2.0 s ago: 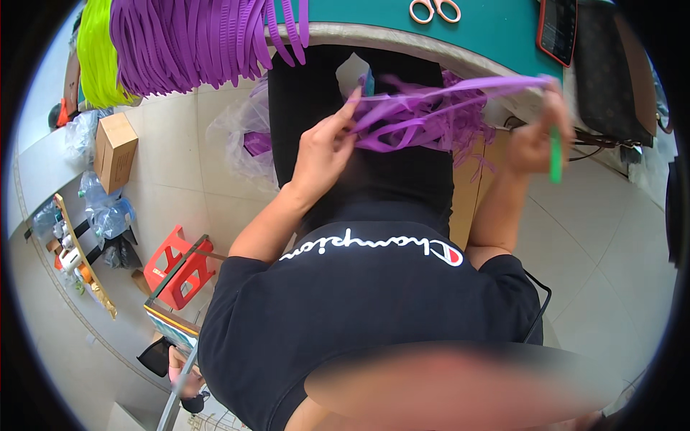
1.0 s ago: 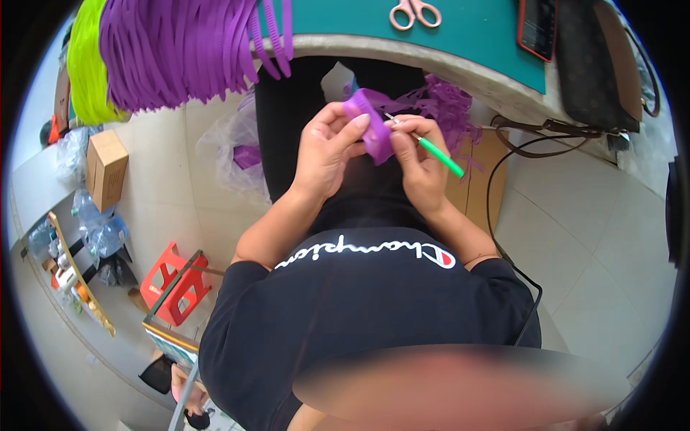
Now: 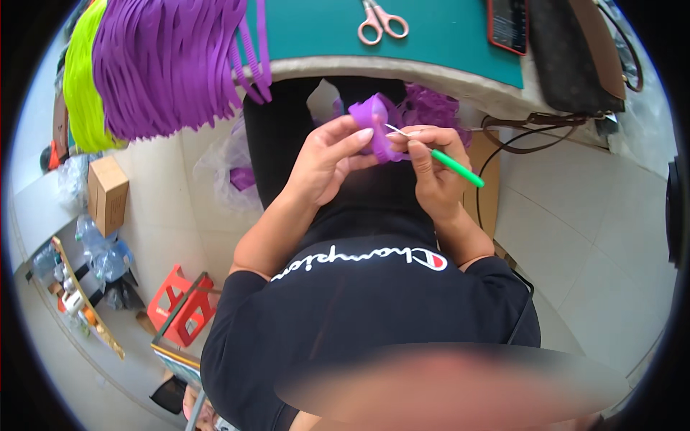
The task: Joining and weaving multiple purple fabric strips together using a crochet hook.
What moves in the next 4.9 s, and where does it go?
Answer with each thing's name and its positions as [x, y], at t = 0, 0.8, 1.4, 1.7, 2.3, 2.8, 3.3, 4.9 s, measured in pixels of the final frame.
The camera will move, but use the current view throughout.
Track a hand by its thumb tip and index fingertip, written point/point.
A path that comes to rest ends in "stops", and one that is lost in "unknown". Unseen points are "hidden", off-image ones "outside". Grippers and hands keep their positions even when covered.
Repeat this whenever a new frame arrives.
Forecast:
green-handled hook tool: [446, 162] [446, 161] [591, 220] [603, 236] [618, 212] [635, 176] [388, 142] hidden
single purple slotted strap: [374, 127] [376, 127] [360, 147] [334, 151] [336, 154] [327, 151] [325, 170] [261, 5]
thin ragged purple trimming: [395, 121] [406, 124] [517, 152] [538, 144] [543, 138] [551, 129] hidden hidden
left hand: [367, 130]/[376, 118] [361, 141]/[361, 125] [295, 155]/[300, 148] [248, 175]/[250, 170] [249, 192]/[246, 192] [233, 196]/[234, 194] [242, 181]/[256, 169] [254, 202]/[251, 202]
right hand: [413, 145]/[412, 135] [418, 127]/[424, 122] [605, 187]/[606, 189] [617, 206]/[614, 203] unknown

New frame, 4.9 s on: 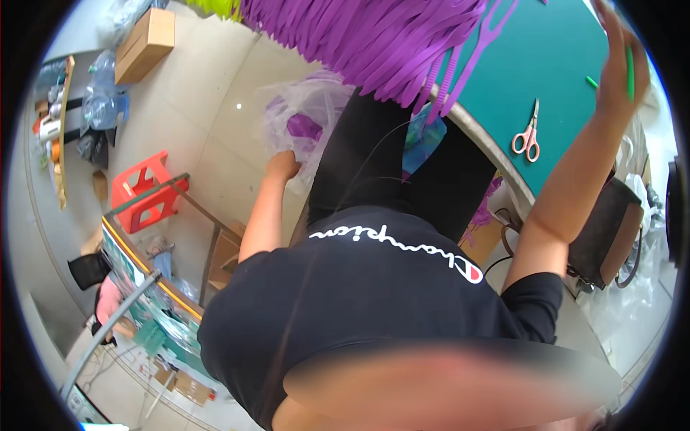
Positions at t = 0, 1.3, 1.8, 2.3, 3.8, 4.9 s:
green-handled hook tool: hidden [512, 176] [488, 185] [485, 208] [532, 307] [484, 219]
purple sheet of joined straps: [305, 126] [315, 129] [311, 134] [300, 133] [480, 242] [413, 175]
left hand: [302, 153]/[298, 150] [336, 144]/[333, 134] [338, 126]/[334, 127] [298, 121]/[298, 126] [352, 196]/[353, 180] [379, 185]/[374, 189]

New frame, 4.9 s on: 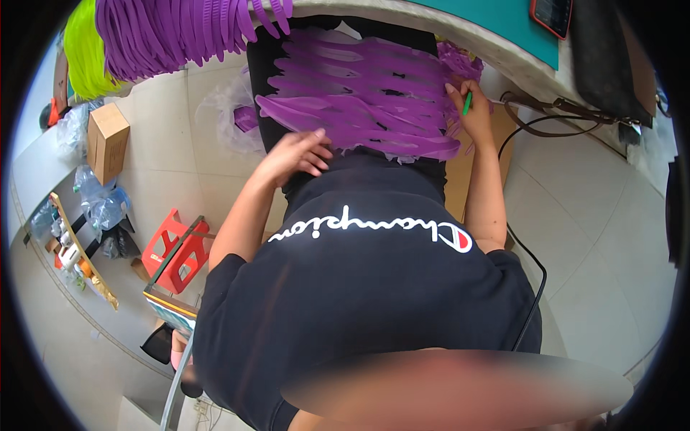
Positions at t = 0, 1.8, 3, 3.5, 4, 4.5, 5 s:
green-handled hook tool: [468, 102] [483, 89] [553, 158] [603, 204] [452, 118] [454, 98] [437, 119]
purple sheet of joined straps: [361, 99] [382, 79] [390, 91] [382, 90] [381, 80] [373, 77] [371, 77]
left hand: [318, 129]/[323, 136] [404, 71]/[402, 52] [360, 65]/[361, 53] [343, 63]/[349, 56] [380, 81]/[380, 62] [387, 88]/[381, 66] [382, 81]/[381, 64]
right hand: [448, 89]/[464, 96] [447, 76]/[432, 74] [560, 101]/[563, 124] [606, 159]/[607, 174] [413, 91]/[414, 84] [411, 83]/[407, 80] [414, 77]/[414, 70]

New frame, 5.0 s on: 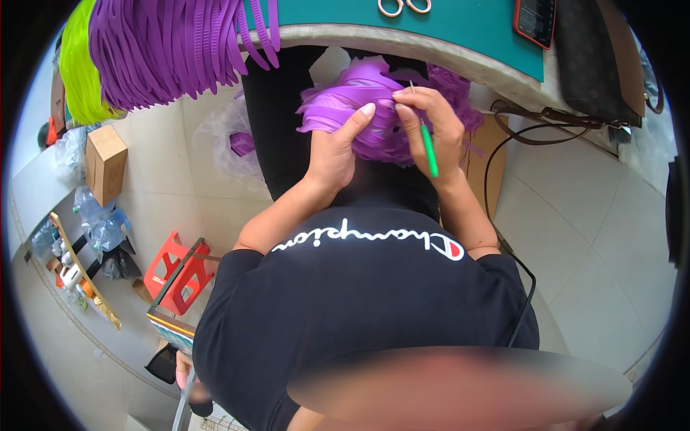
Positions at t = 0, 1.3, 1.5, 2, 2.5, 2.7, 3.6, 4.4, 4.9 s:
green-handled hook tool: [427, 143] [483, 148] [454, 132] [448, 129] [469, 128] [419, 150] [562, 175] [446, 121] [447, 118]
purple sheet of joined straps: [361, 106] [377, 111] [366, 106] [362, 106] [367, 109] [358, 103] [381, 111] [363, 112] [361, 113]
left hand: [372, 108]/[370, 91] [373, 117]/[371, 92] [380, 124]/[376, 98] unknown
right hand: [403, 104]/[403, 96] [452, 110]/[434, 104] [421, 114]/[413, 123] [411, 114]/[408, 122] [422, 111]/[413, 115] [394, 114]/[399, 104] [557, 139]/[556, 129] [407, 117]/[402, 117] [415, 112]/[411, 109]

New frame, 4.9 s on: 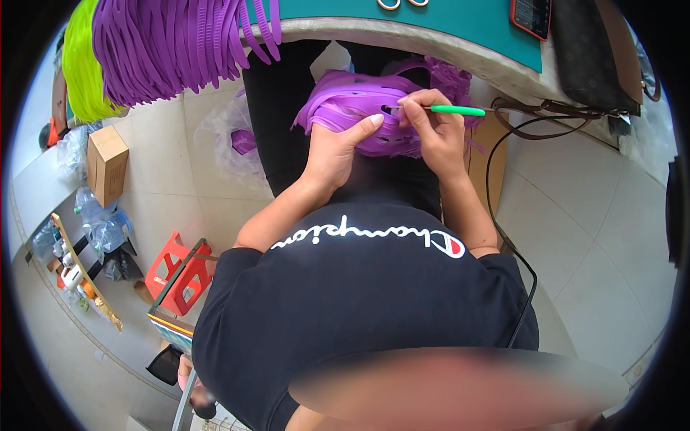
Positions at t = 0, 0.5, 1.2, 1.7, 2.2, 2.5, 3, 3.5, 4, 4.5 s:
green-handled hook tool: [447, 109] [422, 140] [599, 229] [545, 155] [450, 148] [453, 127] [440, 138] [422, 144] [592, 205] [529, 138]
purple sheet of joined straps: [361, 106] [361, 109] [375, 106] [373, 113] [368, 113] [365, 109] [363, 110] [361, 108] [376, 103] [377, 113]
left hand: [380, 117]/[376, 97] [385, 116]/[384, 98] [327, 97]/[322, 87] [343, 113]/[346, 98] [375, 122]/[375, 96] unknown
right hand: [415, 103]/[411, 101] [412, 100]/[413, 100] [606, 216]/[606, 212] [536, 124]/[534, 125] [412, 123]/[415, 116] [418, 117]/[409, 117] [409, 116]/[406, 117] [398, 117]/[407, 107] [601, 178]/[597, 175] [526, 116]/[530, 104]

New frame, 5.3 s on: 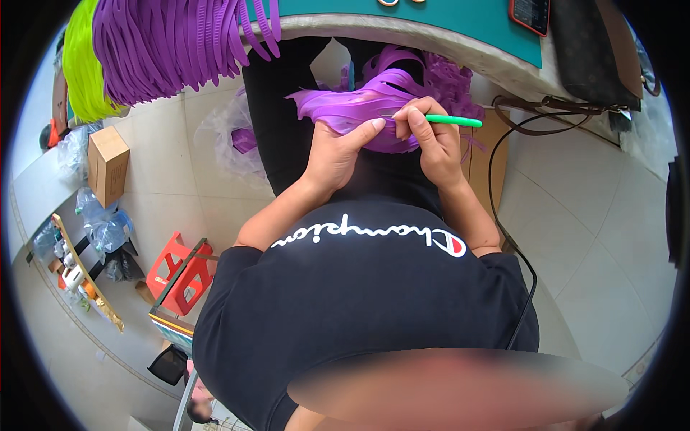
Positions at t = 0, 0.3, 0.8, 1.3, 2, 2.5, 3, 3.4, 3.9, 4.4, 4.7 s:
green-handled hook tool: [444, 120] [449, 112] [503, 133] [449, 129] [424, 134] [418, 147] [597, 216] [513, 139] [446, 119] [444, 119] hidden
purple sheet of joined straps: [364, 106] [366, 104] [371, 105] [378, 99] [365, 102] [362, 99] [377, 96] [376, 102] [369, 102] stops
left hand: [380, 122]/[378, 96] [383, 124]/[379, 97] [377, 116]/[374, 96] [365, 111]/[357, 79] [361, 118]/[364, 91] [369, 110]/[372, 92] [326, 88]/[331, 75] [342, 106]/[352, 93] [369, 114]/[377, 101] stops
right hand: [411, 112]/[398, 119] [416, 106]/[405, 108] [510, 98]/[499, 99] [429, 97]/[430, 96] [401, 110]/[412, 111] [393, 113]/[412, 126] [606, 191]/[604, 191] [504, 106]/[515, 126] [409, 118]/[403, 113] [408, 111]/[399, 109] unknown

